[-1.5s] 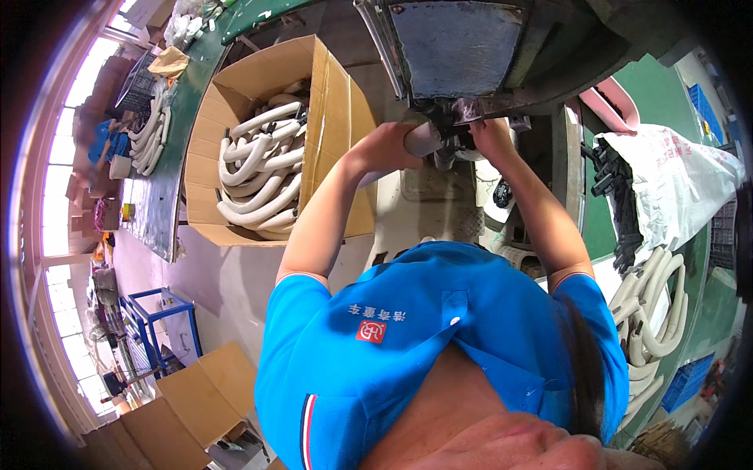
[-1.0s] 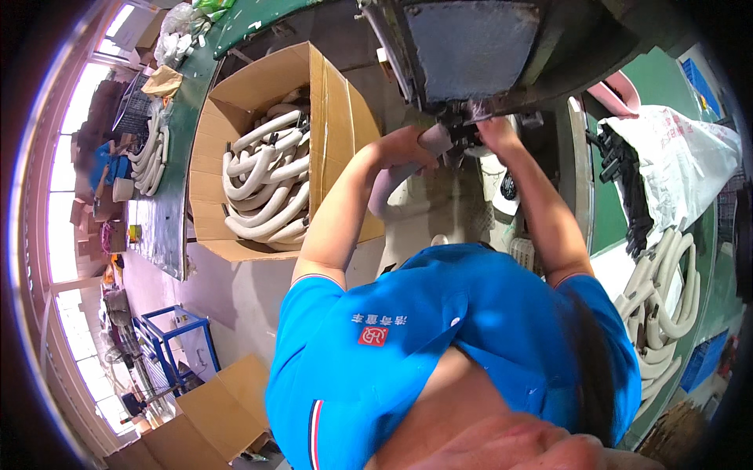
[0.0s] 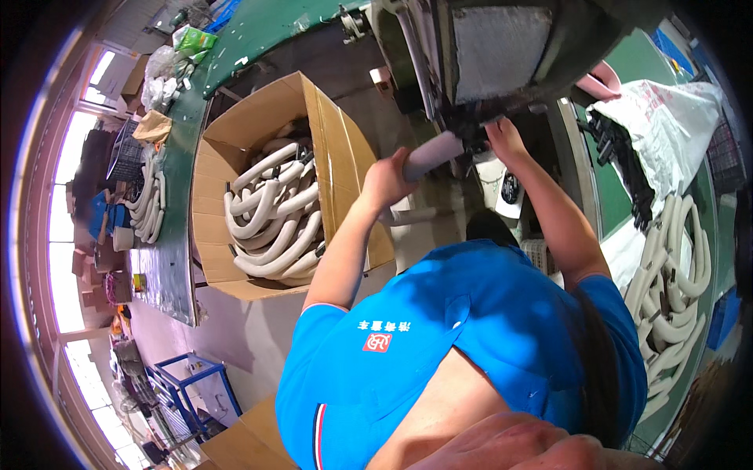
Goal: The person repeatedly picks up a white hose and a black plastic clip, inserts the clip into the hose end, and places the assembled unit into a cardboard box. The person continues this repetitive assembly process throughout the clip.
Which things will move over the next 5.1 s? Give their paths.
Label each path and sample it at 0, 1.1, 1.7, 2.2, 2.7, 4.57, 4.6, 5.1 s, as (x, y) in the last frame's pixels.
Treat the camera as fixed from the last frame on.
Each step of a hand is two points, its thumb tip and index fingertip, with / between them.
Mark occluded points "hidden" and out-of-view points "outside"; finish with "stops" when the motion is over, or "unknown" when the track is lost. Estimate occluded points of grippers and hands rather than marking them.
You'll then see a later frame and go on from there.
curved white foam hose: (421, 160) (487, 254) (546, 220) (547, 217) (558, 220) (490, 236) (489, 235) (503, 247)
black plastic clip: hidden hidden hidden hidden hidden (551, 196) (551, 196) (541, 210)
left hand: (414, 183)/(408, 156) (470, 265)/(470, 247) (443, 211)/(431, 200) (586, 236)/(579, 166) (565, 254)/(561, 178) (506, 257)/(496, 206) (506, 256)/(496, 206) (512, 265)/(516, 221)
right hand: (484, 111)/(485, 133) (534, 217)/(525, 231) (525, 275)/(516, 254) (498, 287)/(495, 258) (589, 232)/(597, 176) (541, 207)/(531, 183) (538, 208)/(530, 185) (537, 187)/(541, 185)

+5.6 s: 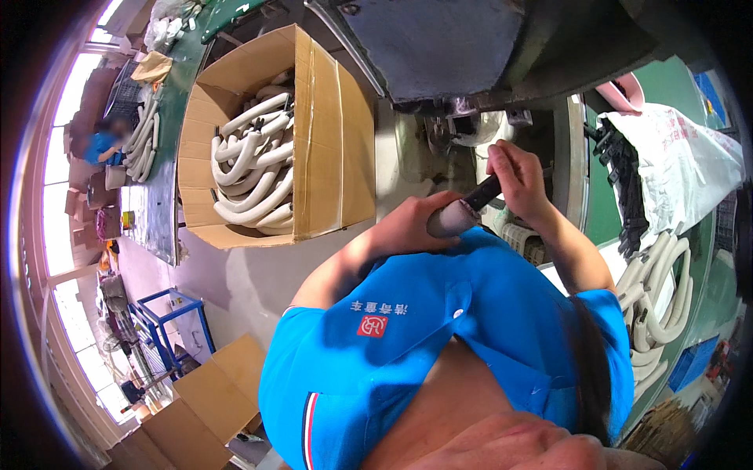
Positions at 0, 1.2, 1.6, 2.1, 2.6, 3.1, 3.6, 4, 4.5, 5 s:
curved white foam hose: (449, 220) (402, 178) (395, 186) (397, 187) (418, 131) (414, 132) (417, 125) (408, 126) (396, 173) (413, 222)
black plastic clip: (484, 193) (445, 155) (437, 162) (439, 162) (459, 123) (457, 120) (463, 116) (460, 122) (450, 175) hidden
left hand: (453, 243)/(463, 201) (403, 201)/(419, 160) (398, 210)/(411, 171) (400, 212)/(411, 169) (417, 158)/(424, 115) (423, 153)/(427, 116) (406, 142)/(406, 117) (399, 141)/(403, 115) (385, 182)/(389, 159) (392, 228)/(397, 214)
right hand: (490, 152)/(489, 169) (460, 111)/(462, 104) (466, 106)/(465, 102) (460, 108)/(461, 127) (454, 92)/(455, 79) (465, 97)/(466, 91) (479, 93)/(475, 114) (476, 100)/(475, 121) (457, 150)/(477, 170) (441, 209)/(446, 235)

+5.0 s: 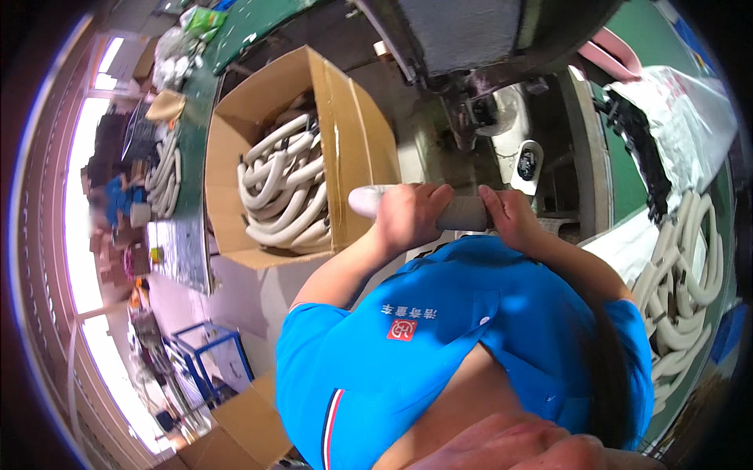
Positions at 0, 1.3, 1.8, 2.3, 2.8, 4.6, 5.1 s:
curved white foam hose: (453, 211) (265, 220) stops
curved white foam hose: hidden (668, 375) (668, 375) (661, 389) (649, 261) (437, 139) (418, 161)
black plastic clip: hidden hidden hidden hidden hidden (485, 113) (474, 139)
left hand: (434, 218)/(438, 202) (441, 189)/(449, 169) (454, 207)/(462, 188) (496, 213)/(510, 200) (583, 211)/(591, 179) (424, 175)/(420, 146) (419, 194)/(414, 171)
right hand: (480, 192)/(487, 219) (652, 286)/(657, 289) (637, 331)/(644, 332) (651, 388)/(653, 397) (622, 229)/(628, 218) (492, 96)/(492, 106) (480, 109)/(476, 99)

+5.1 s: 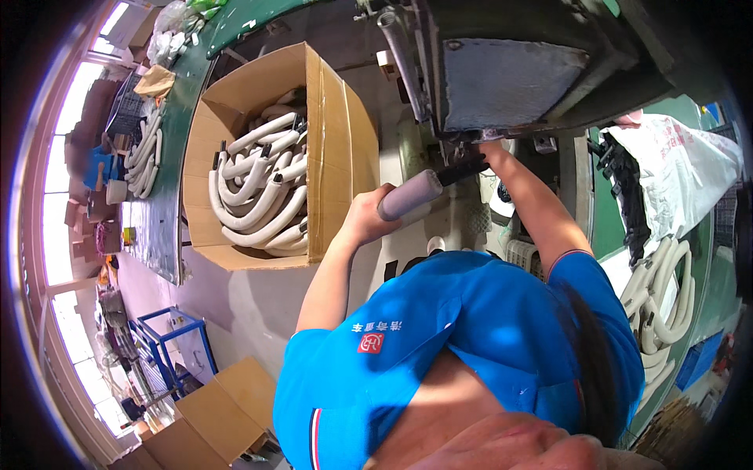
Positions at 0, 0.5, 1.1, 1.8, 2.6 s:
curved white foam hose: (406, 196) (396, 205) (387, 219) (410, 208) (424, 165)
black plastic clip: (462, 169) (444, 169) (434, 172) (458, 169) (469, 146)
left hand: (399, 219)/(397, 195) (389, 225)/(383, 208) (383, 237)/(378, 215) (395, 224)/(392, 201) (410, 192)/(409, 166)
right hand: (471, 133)/(468, 122) (480, 119)/(480, 109) (460, 131)/(462, 138) (478, 131)/(480, 156) (476, 115)/(477, 115)

